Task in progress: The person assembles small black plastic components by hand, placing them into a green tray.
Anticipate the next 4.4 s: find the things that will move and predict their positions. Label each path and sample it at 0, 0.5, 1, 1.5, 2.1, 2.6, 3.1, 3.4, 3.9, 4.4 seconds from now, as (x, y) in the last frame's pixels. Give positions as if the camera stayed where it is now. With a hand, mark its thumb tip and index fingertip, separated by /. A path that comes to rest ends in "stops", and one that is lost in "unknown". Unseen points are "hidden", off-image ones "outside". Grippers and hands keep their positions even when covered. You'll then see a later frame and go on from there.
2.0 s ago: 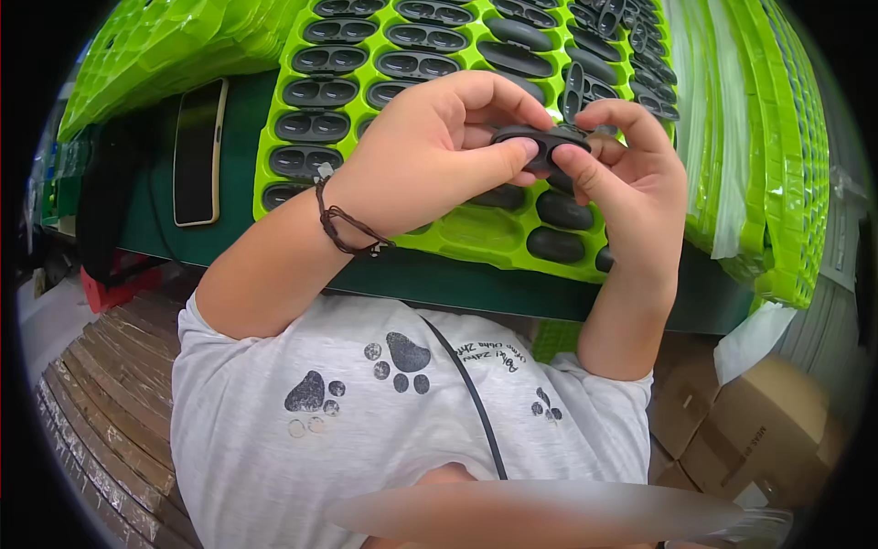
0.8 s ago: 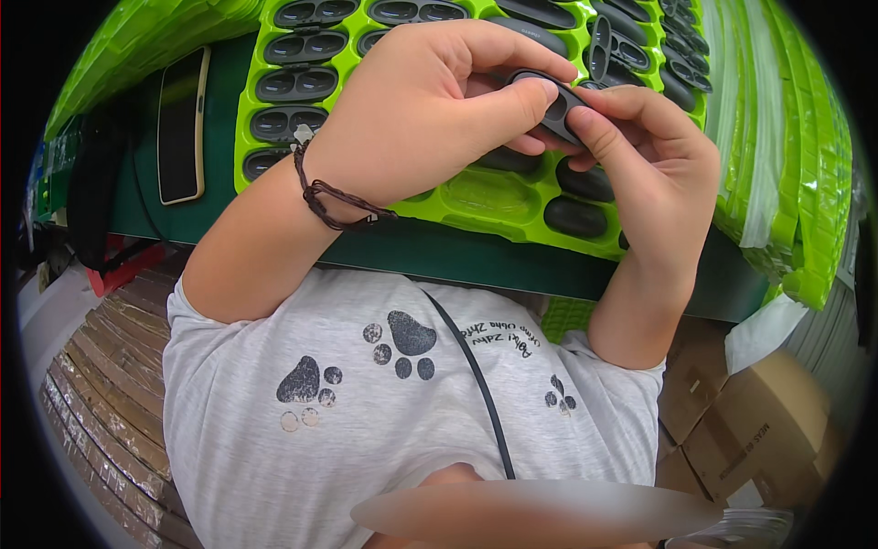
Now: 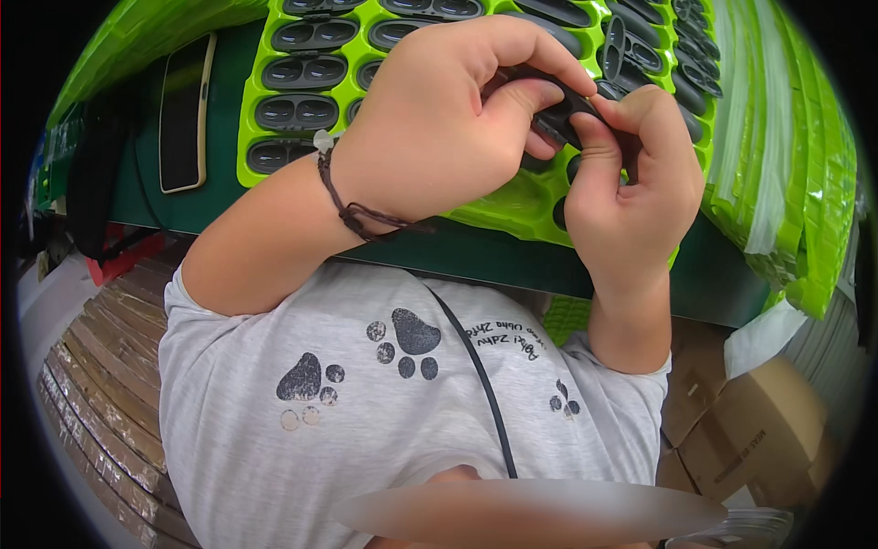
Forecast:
black earbud case lid with insert: (560, 107) (513, 198) stops
black oval lid shell: (532, 161) (532, 161) (532, 161) (554, 133) (585, 58) (586, 92) (570, 68) (596, 84) (565, 82) (571, 101)
black two-socket plastic insert: hidden (638, 122) (632, 124) (655, 98) (668, 146) (638, 120) (674, 118) (596, 132) (574, 105) (580, 114)
left hand: (540, 92)/(574, 81) (486, 177)/(496, 160) (499, 164)/(525, 133) (521, 144)/(544, 104) (581, 94)/outside (584, 109)/(609, 61) (487, 43)/outside (539, 88)/(593, 57) (551, 107)/(584, 67) (561, 97)/(582, 74)
right hand: (583, 113)/(601, 117) (639, 129)/(649, 105) (610, 153)/(646, 107) (666, 131)/(670, 101) (683, 129)/(669, 94) (639, 131)/(658, 105) (669, 131)/(698, 110) (616, 120)/(642, 107) (591, 118)/(613, 94) (598, 119)/(609, 98)

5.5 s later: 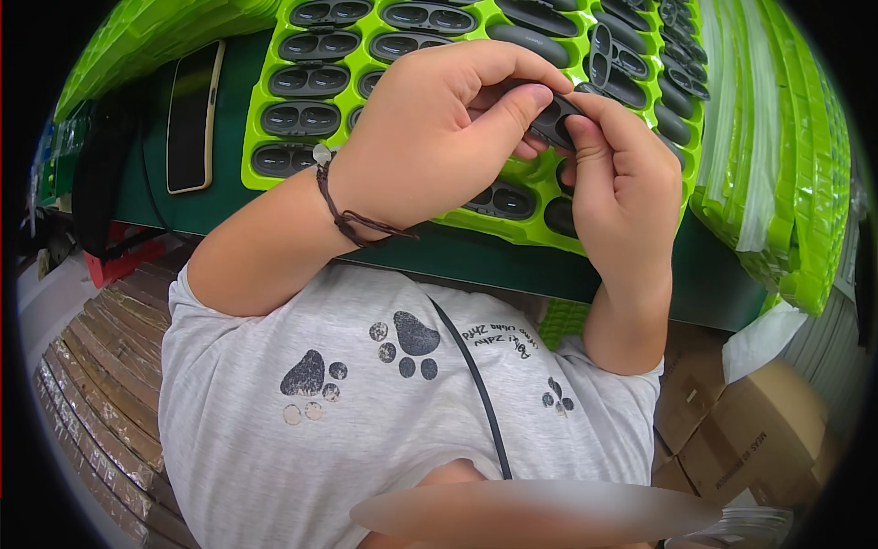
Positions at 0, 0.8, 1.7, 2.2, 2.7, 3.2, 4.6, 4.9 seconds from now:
black oval lid shell: (549, 115) (519, 157) stops
black two-socket plastic insert: (553, 122) (519, 158) stops
black oval lid shell: (529, 117) (529, 117) (575, 66) (558, 80) (564, 108) (549, 107) (541, 120) (548, 106)
black two-socket plastic insert: hidden (608, 107) (615, 98) (621, 109) (565, 150) (555, 125) (549, 128) (552, 116)
left hand: (540, 101)/(563, 86) (489, 134)/(500, 122) (551, 80)/(553, 43) (533, 61)/(564, 58) (564, 167)/(596, 81) (554, 121)/(572, 92) (550, 119)/(559, 97) (542, 101)/(552, 86)
right hand: (575, 126)/(567, 109) (632, 105)/(640, 96) (620, 116)/(627, 109) (613, 118)/(637, 59) (608, 125)/(612, 113) (585, 122)/(605, 103) (580, 124)/(585, 116) (579, 117)/(592, 110)

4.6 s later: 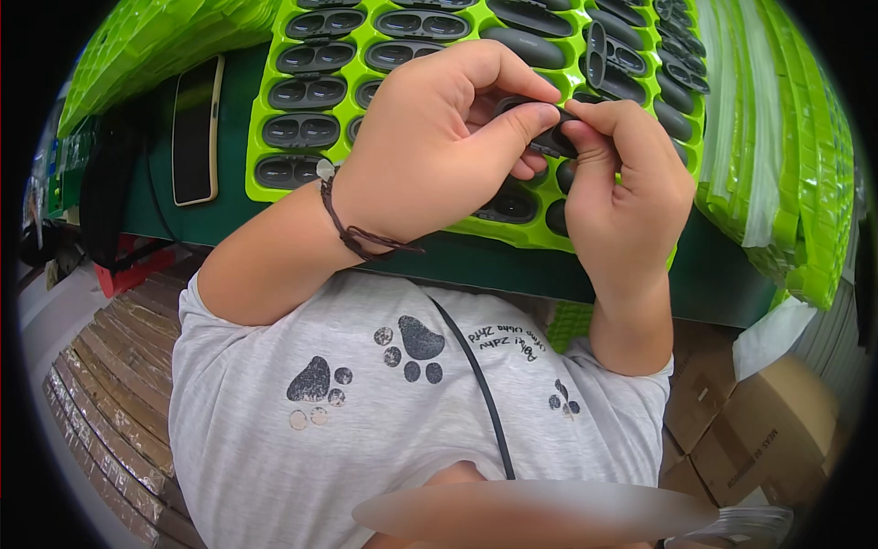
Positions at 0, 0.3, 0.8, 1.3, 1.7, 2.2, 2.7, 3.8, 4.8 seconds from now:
black two-socket plastic insert: (546, 132) (548, 119) (527, 124) stops
black oval lid shell: (527, 87) (527, 87) (527, 87) (533, 87) (543, 85) (572, 98) (526, 114) (573, 83) (577, 104)
black two-socket plastic insert: (595, 55) (595, 55) (595, 55) (598, 65) (607, 76) (627, 77) (560, 135) (613, 95) (563, 128)
left hand: (546, 122)/(553, 99) (537, 104)/(546, 89) (498, 103)/(510, 87) (499, 103)/(534, 65) (506, 94)/(521, 76) (515, 109)/(538, 77) (529, 171)/(570, 64) (524, 127)/(559, 70) (537, 74)/(556, 72)
right hand: (577, 125)/(581, 118) (575, 119)/(588, 111) (600, 108)/(603, 81) (606, 102)/(612, 97) (621, 95)/(629, 86) (653, 99)/(655, 71) (577, 135)/(574, 105) (597, 119)/(625, 110) (587, 139)/(622, 108)

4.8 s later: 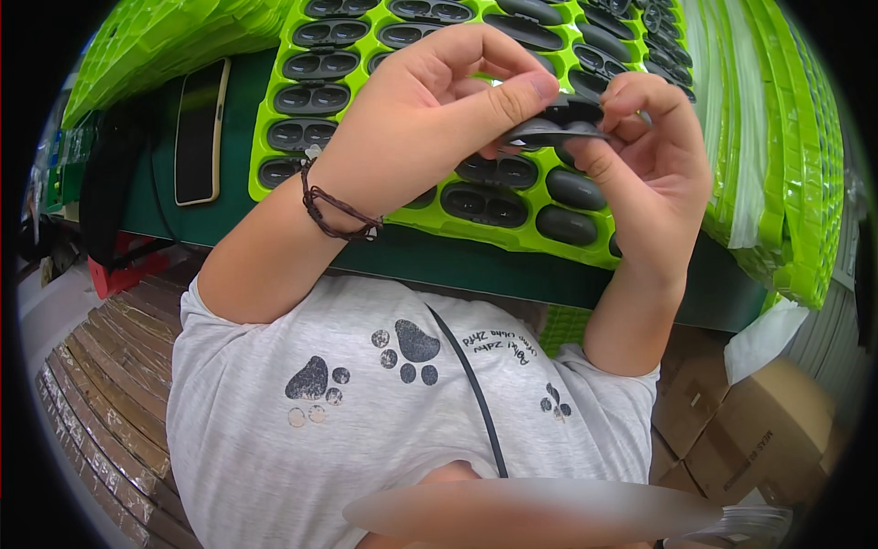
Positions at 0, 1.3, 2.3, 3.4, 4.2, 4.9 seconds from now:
black oval lid shell: (565, 113) (556, 119) (531, 117) (514, 88) (542, 94) (542, 94)
black two-socket plastic insert: (551, 135) (558, 131) (538, 126) (514, 91) (542, 96) (542, 96)
black oval lid shell: (526, 64) (526, 64) (526, 64) (526, 64) (526, 64) (550, 14)
left hand: (528, 85)/(546, 83) (541, 142)/(568, 109) (534, 116)/(549, 97) (523, 102)/(535, 64) (491, 104)/(513, 72) (532, 37)/(538, 6)
right hand: (575, 146)/(607, 116) (583, 147)/(621, 117) (561, 126)/(568, 116) (601, 110)/(610, 89) (605, 137)/(614, 97) (682, 65)/(685, 47)

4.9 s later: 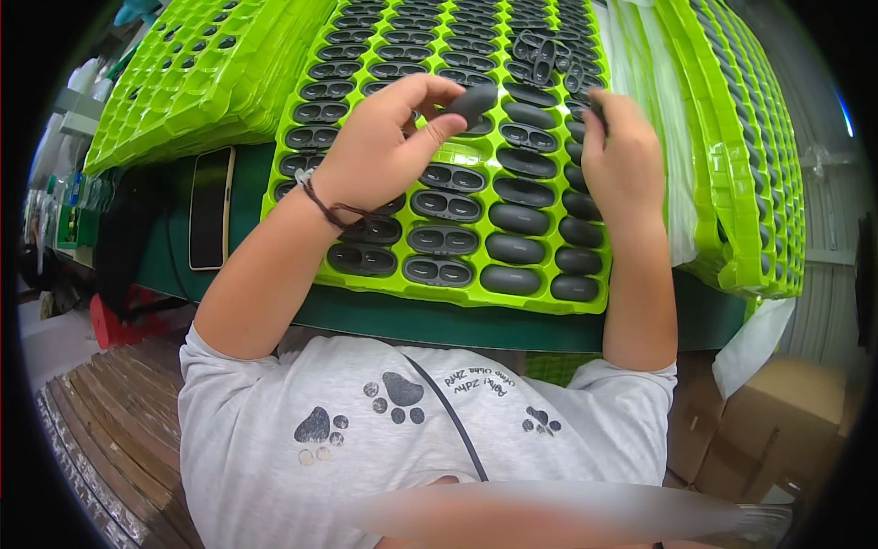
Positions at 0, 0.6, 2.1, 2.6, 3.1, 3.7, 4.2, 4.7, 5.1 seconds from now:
black oval lid shell: (468, 106) (511, 94) (497, 124) (504, 131) (518, 127) (458, 155) (451, 156) hidden hidden
black two-socket plastic insert: (594, 110) (549, 117) (502, 130) (509, 136) (518, 133) (458, 156) (451, 157) hidden hidden
black oval lid shell: (473, 126) (473, 126) (473, 126) (473, 126) (473, 126) (473, 126) (460, 129) (478, 131) (501, 130)
black two-socket plastic insert: hidden hidden hidden hidden hidden (581, 105) (575, 95) (496, 159) (509, 135)
left hand: (458, 128)/(461, 99) (496, 87)/(512, 69) (496, 119)/(503, 110) (502, 120)/(514, 113) (506, 117)/(519, 105) (437, 143)/(439, 131) (440, 123)/(447, 108) (481, 145)/(498, 129) (490, 130)/(520, 116)
right hand: (595, 115)/(595, 97) (573, 102)/(553, 79) (518, 135)/(521, 120) (521, 136)/(527, 130) (528, 129)/(542, 122) (587, 129)/(589, 118) (581, 104)/(581, 84) (505, 175)/(504, 147) (522, 153)/(531, 142)

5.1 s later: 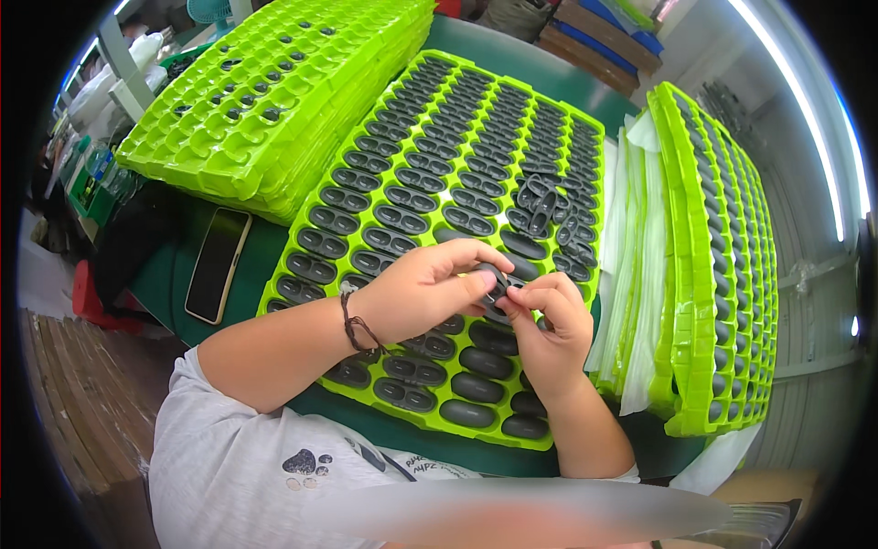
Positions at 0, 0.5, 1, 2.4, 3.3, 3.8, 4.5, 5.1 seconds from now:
black oval lid shell: (491, 279) (491, 285) (493, 287) (495, 275) (481, 293) (497, 284) (506, 290) (520, 322)
black two-socket plastic insert: (497, 285) (493, 292) (495, 294) (499, 279) (479, 300) (499, 289) (510, 294) (525, 324)
left hand: (481, 280)/(510, 269) (489, 288)/(505, 280) (494, 291)/(510, 280) (491, 271)/(497, 256) (486, 305)/(491, 289) (498, 272)/(518, 265) (501, 294)/(524, 270) (514, 326)/(533, 303)
right hand: (505, 302)/(514, 295) (503, 296)/(514, 284) (511, 298)/(519, 294) (539, 273)/(516, 267) (505, 312)/(500, 288) (521, 287)/(520, 267) (498, 308)/(518, 279) (502, 313)/(524, 307)

